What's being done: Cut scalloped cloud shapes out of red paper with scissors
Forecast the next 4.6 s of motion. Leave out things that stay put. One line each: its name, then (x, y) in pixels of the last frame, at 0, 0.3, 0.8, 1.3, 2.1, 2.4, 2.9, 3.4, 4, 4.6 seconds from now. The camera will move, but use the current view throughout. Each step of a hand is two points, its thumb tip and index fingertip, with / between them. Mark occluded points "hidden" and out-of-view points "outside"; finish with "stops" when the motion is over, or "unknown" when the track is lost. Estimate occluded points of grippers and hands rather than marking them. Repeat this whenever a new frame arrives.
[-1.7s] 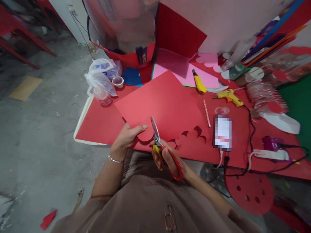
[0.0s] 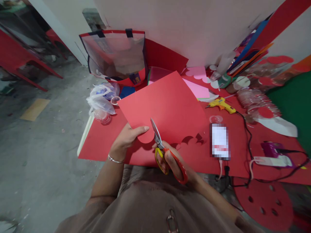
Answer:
red and yellow handled scissors: (162, 149) (162, 149) (162, 150) (163, 151) (162, 153) (162, 149) (157, 146) (159, 147) (162, 146) (161, 145)
red paper sheet with scalloped edge: (165, 111) (165, 112) (165, 113) (165, 113) (165, 116) (164, 113) (176, 103) (173, 120) (177, 120) (178, 120)
left hand: (149, 127)/(148, 124) (149, 126)/(147, 124) (148, 127)/(147, 122) (148, 128)/(147, 122) (147, 131)/(145, 124) (146, 124)/(144, 119) (146, 121)/(141, 131) (150, 120)/(144, 130) stops
right hand: (167, 152)/(153, 150) (167, 152)/(153, 150) (166, 152)/(154, 152) (166, 154)/(154, 153) (165, 158)/(154, 156) (161, 155)/(153, 150) (152, 155)/(147, 146) (159, 152)/(146, 145) (162, 148)/(151, 145) (164, 148)/(149, 143)

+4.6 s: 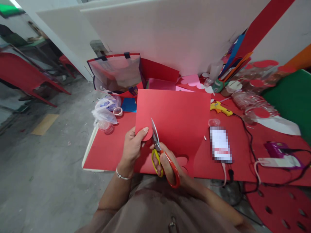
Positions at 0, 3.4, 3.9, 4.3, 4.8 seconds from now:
red paper sheet with scalloped edge: (173, 125) (179, 131) (178, 130) (177, 129) (173, 129)

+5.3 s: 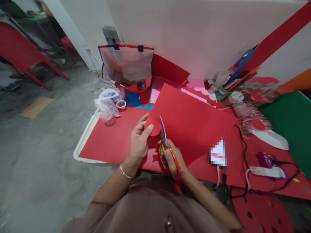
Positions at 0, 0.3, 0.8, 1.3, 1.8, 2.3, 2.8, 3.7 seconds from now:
red and yellow handled scissors: (166, 147) (163, 140) (162, 136) (167, 137) (168, 137) (167, 137) (168, 138) (170, 140)
red paper sheet with scalloped edge: (187, 127) (182, 118) (194, 125) (192, 131) (194, 130) (193, 131) (191, 132) (193, 134)
left hand: (154, 124)/(152, 124) (152, 110)/(148, 116) (159, 99)/(153, 110) (166, 106)/(160, 114) (167, 108)/(162, 117) (167, 108)/(161, 117) (164, 109)/(158, 118) (166, 111)/(160, 120)
right hand: (164, 149)/(158, 146) (160, 143)/(154, 138) (165, 141)/(151, 135) (171, 140)/(158, 136) (170, 139)/(159, 137) (170, 140)/(158, 136) (169, 140)/(158, 137) (172, 143)/(159, 138)

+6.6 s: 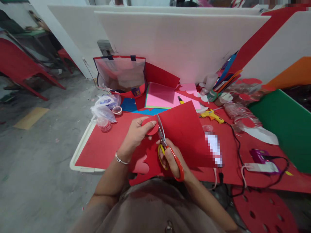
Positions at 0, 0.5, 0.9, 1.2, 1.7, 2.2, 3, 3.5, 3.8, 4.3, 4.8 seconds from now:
red paper sheet with scalloped edge: (178, 141) (178, 143) (178, 143) (177, 143) (177, 144) (177, 145) (176, 145) (177, 146) (177, 147) (175, 148) (174, 148)
left hand: (157, 121)/(152, 129) (158, 121)/(151, 129) (158, 122)/(151, 130) (157, 123)/(151, 130) (157, 123)/(151, 131) (156, 124)/(151, 133) (164, 122)/(157, 131) (164, 123)/(157, 132) (163, 123)/(157, 131) stops

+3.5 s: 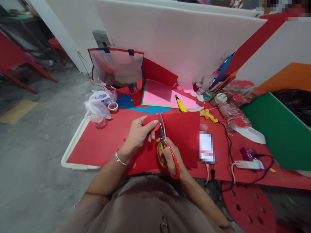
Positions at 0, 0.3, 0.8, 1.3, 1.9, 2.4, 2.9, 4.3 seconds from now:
red paper sheet with scalloped edge: (173, 144) (173, 144) (171, 145) (170, 145) (169, 146) (167, 146) (166, 147) (157, 146)

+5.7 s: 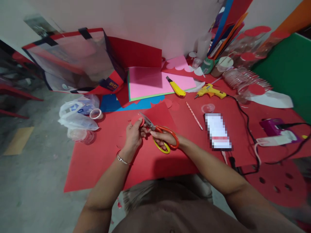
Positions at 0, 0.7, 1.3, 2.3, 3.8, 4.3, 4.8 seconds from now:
red and yellow handled scissors: (158, 132) (157, 131) (158, 132) (163, 149) hidden hidden hidden
left hand: (144, 118)/(143, 122) (142, 116)/(144, 126) (142, 116)/(141, 124) (146, 124)/(143, 130) unknown
right hand: (149, 132)/(149, 134) (152, 137)/(148, 135) (156, 133)/(150, 136) (157, 157)/(153, 152) unknown

